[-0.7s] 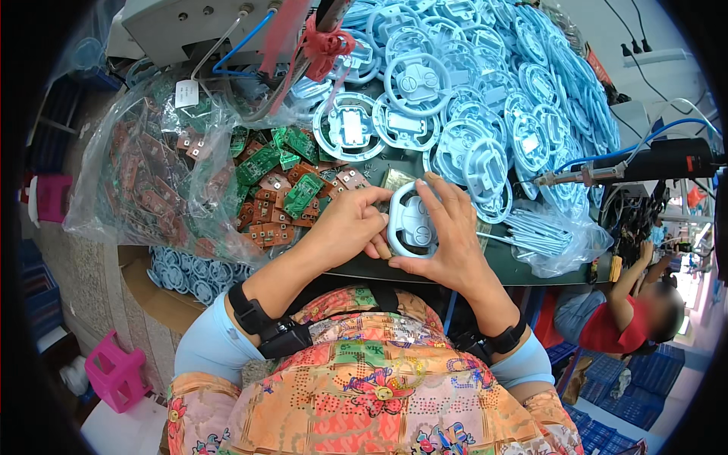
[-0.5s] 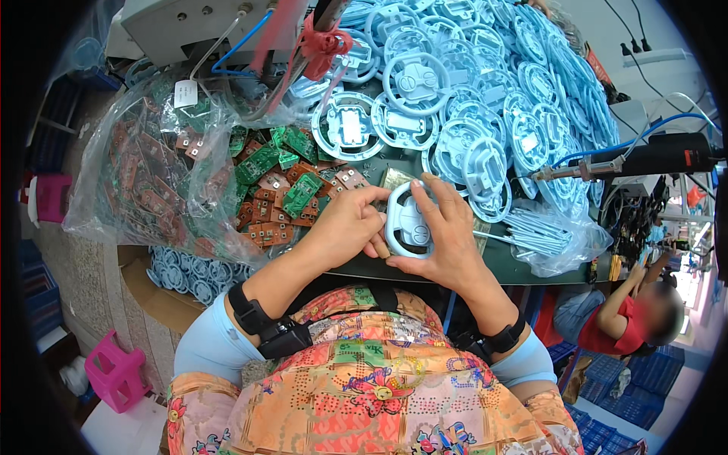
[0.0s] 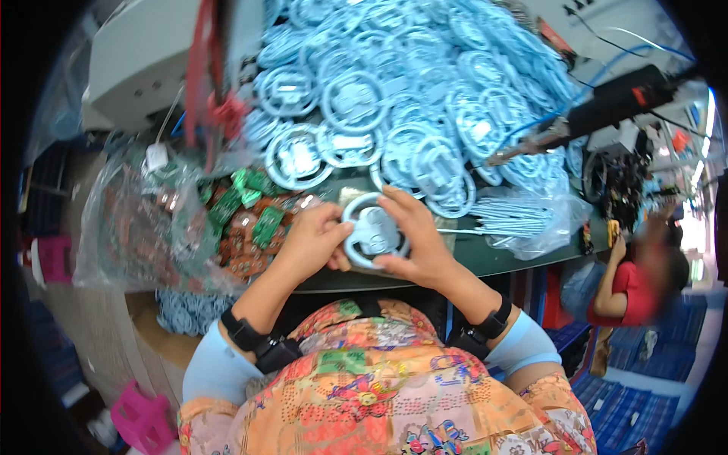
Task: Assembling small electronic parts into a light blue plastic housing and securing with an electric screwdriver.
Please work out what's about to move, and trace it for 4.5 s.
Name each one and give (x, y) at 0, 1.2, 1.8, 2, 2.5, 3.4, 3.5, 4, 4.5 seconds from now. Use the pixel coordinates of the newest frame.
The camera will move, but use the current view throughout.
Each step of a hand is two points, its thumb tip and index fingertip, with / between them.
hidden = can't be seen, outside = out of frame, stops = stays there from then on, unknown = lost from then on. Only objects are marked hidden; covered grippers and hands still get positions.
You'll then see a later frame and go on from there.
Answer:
light blue steering-wheel-shaped plastic housing with antenna: (375, 232) (379, 236) (380, 238) (381, 237) (380, 236) (383, 229) (383, 229) (391, 233) (383, 228)
black electric screwdriver with blue hose: (597, 111) (620, 154) (529, 130) (519, 124) (508, 108) (470, 132) (447, 130) (583, 153) (567, 183)
left hand: (352, 225)/(351, 224) (356, 248)/(357, 206) (363, 273)/(361, 210) (363, 272)/(360, 210) (364, 271)/(359, 211) (375, 262)/(363, 203) (375, 262)/(363, 202) (354, 247)/(342, 222) (385, 270)/(387, 206)
right hand: (380, 250)/(394, 201) (656, 115)/(628, 96) (610, 92)/(576, 44) (567, 73)/(535, 48) (509, 70)/(505, 42) (506, 64)/(476, 84) (476, 68)/(453, 87) (641, 113)/(612, 80) (611, 147)/(581, 98)

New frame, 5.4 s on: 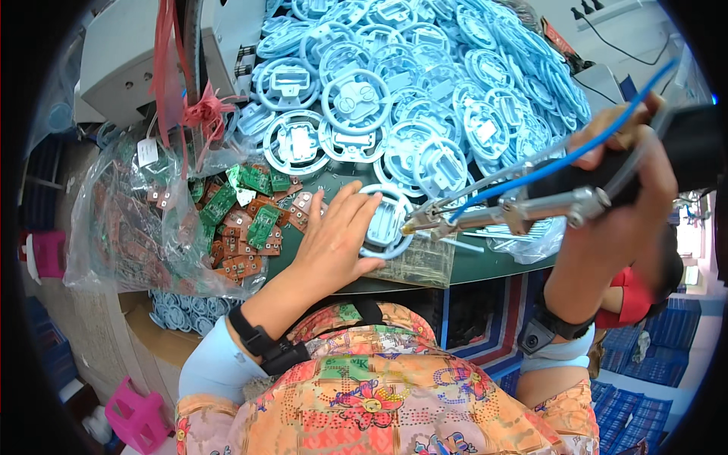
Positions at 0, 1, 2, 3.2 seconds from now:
black electric screwdriver with blue hose: (597, 179) (603, 207) (599, 206) (611, 155)
left hand: (373, 264)/(378, 197) (377, 254)/(379, 193) (374, 262)/(372, 198) (364, 252)/(372, 213)
right hand: (642, 145)/(609, 101) (643, 182)/(621, 108) (667, 180)/(643, 116) (623, 123)/(628, 99)

